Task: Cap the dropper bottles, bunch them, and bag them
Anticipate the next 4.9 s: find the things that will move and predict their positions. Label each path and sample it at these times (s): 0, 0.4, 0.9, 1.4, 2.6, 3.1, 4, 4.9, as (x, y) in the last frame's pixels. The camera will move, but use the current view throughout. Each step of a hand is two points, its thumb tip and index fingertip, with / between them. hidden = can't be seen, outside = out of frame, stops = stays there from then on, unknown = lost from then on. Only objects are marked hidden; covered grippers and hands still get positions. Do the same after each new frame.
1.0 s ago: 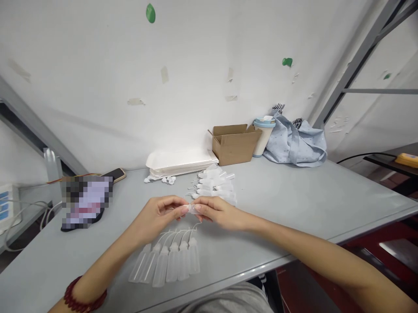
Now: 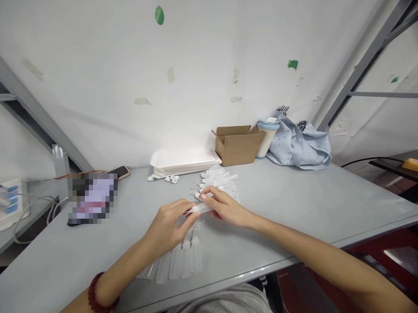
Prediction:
translucent dropper bottle: (201, 208) (199, 205) (199, 202) (200, 206) (200, 211) (210, 208) (212, 216) (212, 216)
translucent dropper bottle: (197, 256) (197, 256) (197, 256) (197, 256) (197, 256) (197, 256) (197, 256) (199, 246)
small white cap: hidden hidden hidden hidden hidden hidden (163, 191) (168, 198)
left hand: (196, 212)/(198, 214) (197, 206)/(193, 221) (196, 206)/(199, 207) (192, 210)/(196, 210) (196, 214)/(188, 223) (161, 189)/(160, 183) (168, 191)/(169, 185) (168, 198)/(172, 199)
right hand: (202, 197)/(201, 200) (201, 198)/(213, 210) (202, 206)/(200, 200) (201, 199)/(213, 212) (201, 204)/(213, 217) (208, 192)/(207, 192) (199, 234)/(209, 238) (195, 256)/(212, 254)

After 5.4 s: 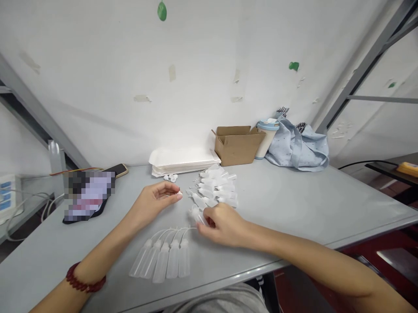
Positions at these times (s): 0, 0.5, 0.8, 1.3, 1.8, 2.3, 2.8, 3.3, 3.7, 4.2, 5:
translucent dropper bottle: (199, 218) (201, 207) (202, 204) (204, 210) (202, 213) (199, 207) (198, 211) (199, 210) (196, 210) (197, 209) (196, 203)
small white cap: (180, 193) (185, 198) (188, 204) (189, 204) (190, 206) (190, 204) (189, 208) (191, 208) (188, 208) (191, 207) hidden
left hand: (183, 194)/(179, 193) (186, 197)/(184, 194) (189, 201)/(187, 197) (189, 205)/(190, 199) (192, 206)/(191, 205) (189, 204)/(192, 200) (191, 205)/(189, 220) (192, 204)/(189, 224) (192, 211)/(196, 213) (194, 208)/(195, 219) (189, 199)/(191, 218)
right hand: (199, 225)/(209, 231) (200, 213)/(206, 216) (203, 211)/(208, 213) (202, 218)/(209, 220) (199, 219)/(208, 219) (200, 205)/(205, 223) (199, 215)/(210, 223) (200, 214)/(211, 222) (199, 209)/(205, 225) (200, 205)/(206, 221) (199, 211)/(201, 200)

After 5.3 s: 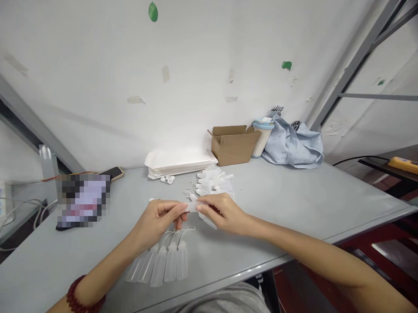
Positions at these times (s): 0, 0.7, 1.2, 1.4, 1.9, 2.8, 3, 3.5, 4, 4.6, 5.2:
translucent dropper bottle: (193, 207) (193, 208) (193, 210) (195, 213) (205, 191) hidden hidden hidden hidden hidden hidden
translucent dropper bottle: (182, 261) (182, 261) (182, 261) (182, 261) (182, 261) (182, 261) (183, 257) (187, 239) (194, 214) stops
small white cap: (152, 200) (152, 200) (152, 200) (152, 200) (154, 201) (156, 203) (155, 202) (158, 201) (174, 198) (185, 206) (188, 209)
left hand: (188, 205)/(185, 224) (190, 204)/(185, 221) (190, 206)/(179, 228) (190, 210)/(179, 231) (163, 189)/(164, 189) (157, 203)/(160, 200) (157, 202)/(158, 200) (159, 202)/(163, 196) (178, 197)/(180, 194) (186, 200)/(190, 201) (188, 206)/(188, 204)
right hand: (198, 206)/(200, 214) (197, 203)/(204, 217) (198, 208)/(198, 217) (195, 205)/(210, 218) (204, 191)/(204, 190) (191, 261)/(183, 251) (189, 275)/(182, 266) (186, 263)/(190, 252) (194, 227)/(196, 226) (197, 227)/(198, 225) (199, 225)/(198, 224)

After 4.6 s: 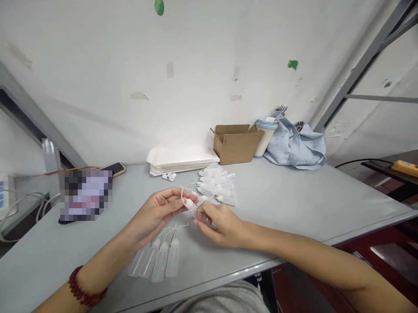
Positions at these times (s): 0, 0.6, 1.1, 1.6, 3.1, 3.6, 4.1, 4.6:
left hand: (188, 198)/(192, 198) (190, 203)/(190, 202) (188, 206)/(192, 204) (189, 204)/(190, 198) (189, 204)/(187, 201) (191, 202)/(191, 206) (188, 204)/(188, 202) (187, 202)/(190, 203)
right hand: (199, 224)/(200, 222) (200, 222)/(199, 222) (198, 223)/(202, 220) (200, 223)/(202, 221) (198, 220)/(204, 215) (199, 223)/(203, 219) (198, 216)/(208, 206) (200, 213)/(208, 204)

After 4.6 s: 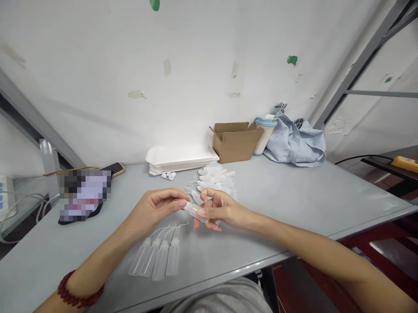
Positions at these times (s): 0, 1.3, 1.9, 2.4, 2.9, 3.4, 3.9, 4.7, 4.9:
translucent dropper bottle: (197, 212) (197, 206) (199, 207) (197, 209) (200, 210) (197, 209) (198, 210) (199, 198) (201, 197)
left hand: (187, 201)/(189, 202) (190, 202)/(190, 207) (191, 210)/(194, 213) (193, 210)/(190, 225) (193, 216)/(195, 222) (194, 210)/(187, 227) (192, 212)/(185, 226) (178, 193)/(181, 187) (168, 190)/(173, 183)
right hand: (200, 212)/(207, 202) (195, 209)/(194, 208) (198, 199)/(210, 213) (200, 210)/(195, 211) (198, 200)/(211, 212) (197, 213)/(197, 206) (198, 201)/(212, 215) (200, 198)/(200, 201) (200, 200)/(199, 194)

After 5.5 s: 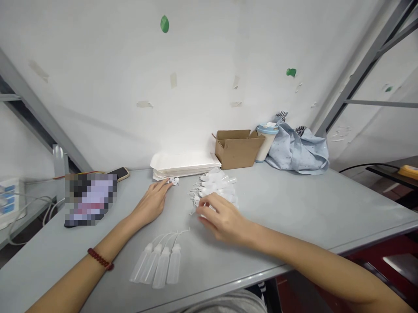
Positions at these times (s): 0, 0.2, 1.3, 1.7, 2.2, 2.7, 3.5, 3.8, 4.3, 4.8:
translucent dropper bottle: (174, 264) (174, 264) (180, 262) (187, 247) (191, 245) (191, 243) (204, 207) (202, 206) (201, 211) (201, 216)
small white cap: (170, 181) (171, 181) hidden hidden hidden hidden (175, 195) (184, 202) (192, 208) (192, 210)
left hand: (165, 194)/(174, 184) (165, 194)/(174, 185) (156, 198)/(166, 197) (156, 197)/(161, 201) (155, 199)/(161, 201) (152, 201)/(161, 202) (177, 197)/(176, 192) (185, 205)/(185, 201) (191, 209)/(190, 207) (189, 208)/(190, 208)
right hand: (203, 216)/(198, 215) (199, 238)/(187, 236) (196, 279)/(179, 278) (188, 271)/(198, 261) (192, 259)/(190, 237) (196, 250)/(184, 242) (200, 207)/(196, 204) (200, 208)/(194, 205) (200, 213)/(196, 207) (201, 208)/(203, 206)

